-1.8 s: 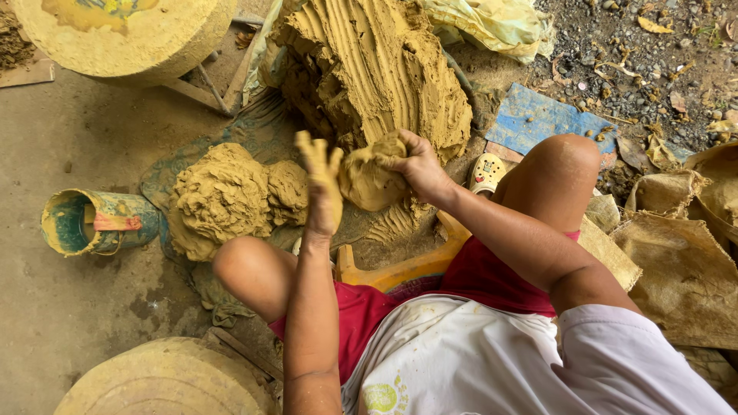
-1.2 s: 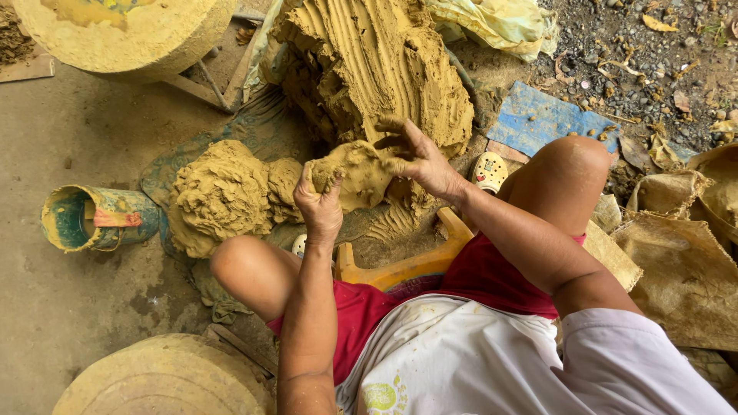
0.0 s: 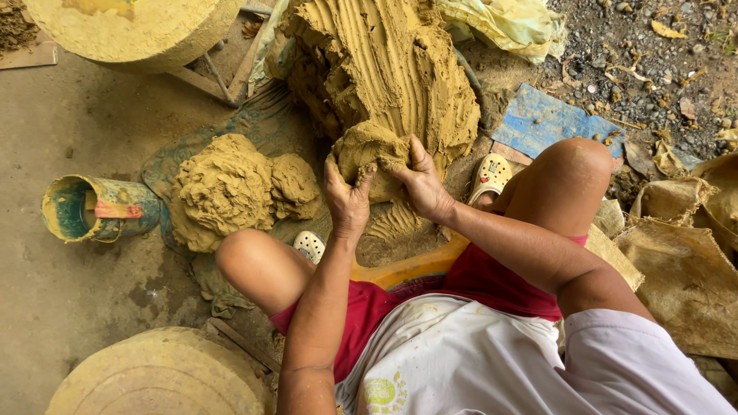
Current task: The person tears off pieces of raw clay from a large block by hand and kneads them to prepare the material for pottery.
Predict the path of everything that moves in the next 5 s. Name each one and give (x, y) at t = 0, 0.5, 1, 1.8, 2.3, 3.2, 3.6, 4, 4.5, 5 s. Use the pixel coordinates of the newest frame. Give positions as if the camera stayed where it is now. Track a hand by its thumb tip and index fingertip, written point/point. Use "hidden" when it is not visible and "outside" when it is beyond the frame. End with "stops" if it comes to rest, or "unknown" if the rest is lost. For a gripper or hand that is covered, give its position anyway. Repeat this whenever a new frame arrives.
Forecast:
kneaded lump of yellow clay: hidden hidden hidden hidden hidden (420, 108) (376, 155) (375, 157) (376, 167) (372, 164)
left hand: (376, 166)/(349, 150) (364, 180)/(346, 135) (109, 256)/(95, 252) (213, 201)/(197, 188) (256, 176)/(239, 165) (251, 194)/(235, 179) (332, 172)/(306, 146) (369, 151)/(363, 149) (349, 147)/(351, 156) (343, 178)/(335, 142)
right hand: (392, 167)/(390, 133) (401, 161)/(392, 139) (569, 6)/outside (346, 138)/(335, 132) unknown

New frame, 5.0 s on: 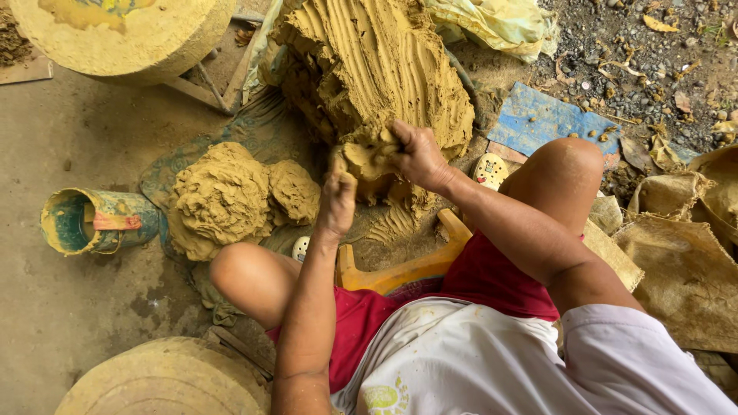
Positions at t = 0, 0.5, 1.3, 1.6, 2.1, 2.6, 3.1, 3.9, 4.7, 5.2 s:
kneaded lump of yellow clay: (369, 163) (360, 170) (223, 189) (265, 198) (265, 193) (312, 175) (365, 180) (357, 177) (356, 167) (340, 171)
small handful of yellow clay: hidden hidden hidden hidden (340, 90) (428, 106) hidden hidden hidden hidden
left hand: (341, 177)/(332, 142) (363, 179)/(349, 160) (171, 191)/(191, 170) (224, 192)/(241, 182) (225, 183)/(240, 173) (263, 164)/(270, 153) (327, 162)/(354, 137) (334, 156)/(341, 159) (366, 171)/(345, 146) (324, 156)/(322, 157)
right hand: (386, 155)/(388, 146) (384, 179)/(371, 158) (295, 52)/(295, 32) unknown

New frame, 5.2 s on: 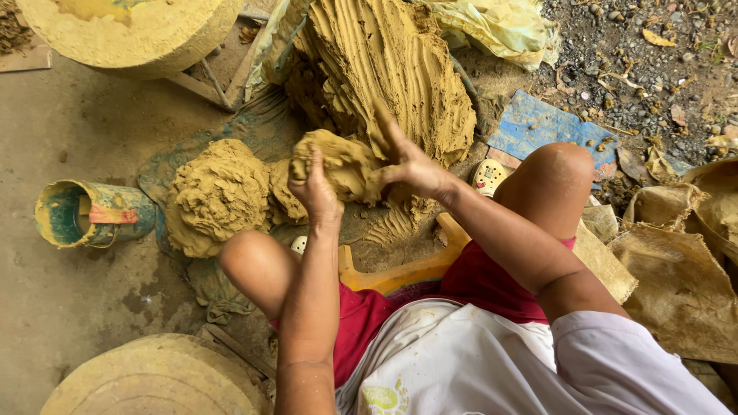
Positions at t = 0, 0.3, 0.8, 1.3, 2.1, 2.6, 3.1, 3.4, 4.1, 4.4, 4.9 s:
kneaded lump of yellow clay: (338, 167) (347, 169) (363, 179) (339, 164) (359, 175) (354, 160) (373, 174) (367, 178) (349, 172) (365, 182) (350, 175)
left hand: (322, 151)/(320, 153) (322, 155)/(322, 152) (340, 167)/(334, 140) (302, 151)/(307, 154) (346, 169)/(327, 154) (331, 160)/(337, 153) (363, 175)/(362, 145) (338, 154)/(343, 162) (314, 163)/(321, 183) (335, 174)/(338, 184) (318, 159)/(331, 174)
right hand: (378, 189)/(381, 119) (376, 205)/(358, 133) (385, 169)/(379, 159) (378, 184)/(384, 91) (375, 175)/(363, 144) (366, 192)/(370, 122) (387, 172)/(383, 164) (387, 177)/(385, 98) (373, 189)/(382, 143) (370, 185)/(364, 153) (370, 175)/(371, 134)

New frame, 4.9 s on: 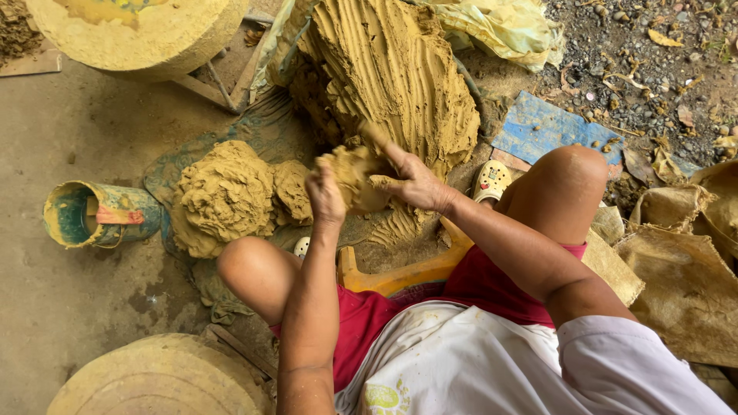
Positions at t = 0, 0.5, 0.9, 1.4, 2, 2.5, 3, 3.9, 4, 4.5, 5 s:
kneaded lump of yellow clay: (352, 178) (365, 159) (371, 161) (376, 168) (350, 168) (345, 177) (352, 192) (335, 188) (334, 188) (325, 182) (344, 180)
left hand: (320, 161)/(333, 176) (382, 188)/(316, 141) (360, 167)/(353, 156) (368, 183)/(346, 139) (311, 160)/(312, 174) (307, 160)/(318, 176) (333, 165)/(332, 168) (294, 164)/(318, 162) (290, 167)/(312, 164) (304, 176)/(303, 166) (315, 186)/(317, 175)
right hand: (372, 177)/(373, 136) (391, 163)/(394, 114) (391, 169)/(388, 121) (390, 162)/(377, 130) (376, 184)/(367, 164) (379, 189)/(368, 185) (386, 206)/(370, 212) (393, 206)/(378, 206) (389, 205)/(376, 206) (401, 154)/(404, 154) (514, 79)/(547, 37)

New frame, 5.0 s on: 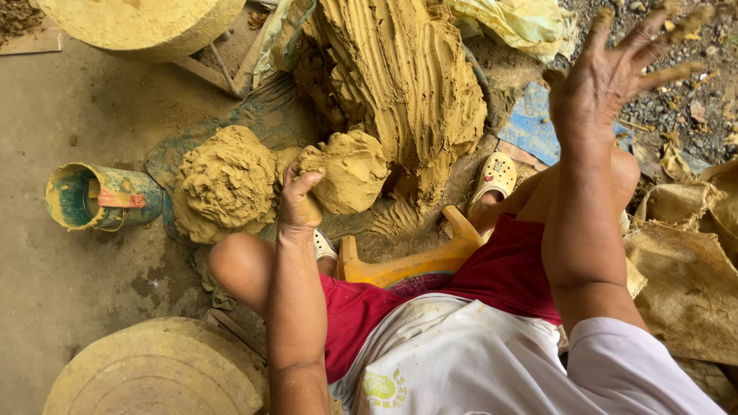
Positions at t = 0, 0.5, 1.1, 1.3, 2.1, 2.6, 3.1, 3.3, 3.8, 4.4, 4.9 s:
kneaded lump of yellow clay: (347, 172) (376, 156) (358, 167) (364, 172) (348, 174) (350, 175) (381, 146) (383, 172) (374, 169) (376, 163) (379, 173)
left hand: (318, 176)/(319, 165) (349, 171)/(343, 149) (347, 160)/(331, 146) (353, 161)/(337, 149) (342, 162)/(331, 152) (331, 172)/(326, 162) (332, 170)/(329, 134) (351, 162)/(346, 133) (347, 147)/(355, 156) (333, 165)/(355, 145) (385, 170)/(375, 153)
right hand: (523, 73)/(559, 31) (417, 135)/(395, 118) (386, 160)/(382, 137) (383, 184)/(367, 176) (387, 195)/(393, 194) (470, 88)/(470, 59) (407, 146)/(395, 104) (393, 167)/(379, 131) (398, 158)/(399, 106) (387, 155)/(385, 136) (397, 183)/(380, 144)

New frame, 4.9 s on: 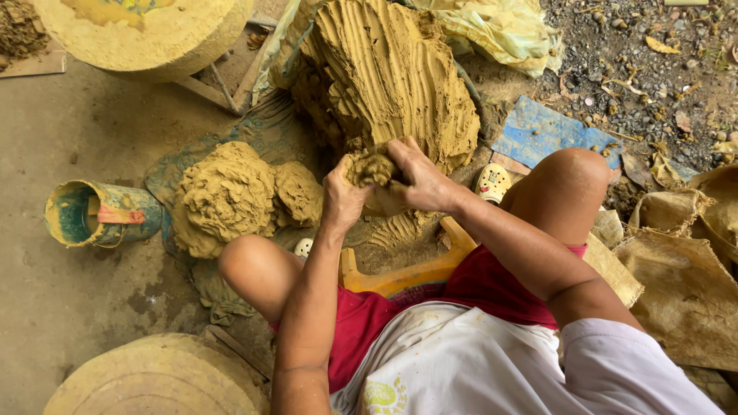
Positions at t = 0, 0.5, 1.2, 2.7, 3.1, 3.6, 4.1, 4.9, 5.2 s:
kneaded lump of yellow clay: (375, 179) (352, 169) (375, 159) (378, 159) (377, 180) (360, 167) (374, 159) (360, 171) (370, 176)
left hand: (381, 175)/(371, 159) (330, 160)/(335, 168) (335, 186)/(332, 154) (332, 179)/(333, 131) (366, 174)/(363, 160) (336, 163)/(340, 155) (354, 195)/(329, 138) (317, 158)/(336, 156) (336, 158)/(358, 150)
right hand: (392, 188)/(376, 150) (364, 206)/(374, 127) (392, 165)/(404, 157) (398, 160)/(390, 139) (390, 178)/(389, 159) (368, 205)/(382, 127) (394, 158)/(391, 149) (369, 214)/(378, 113) (373, 197)/(380, 137)

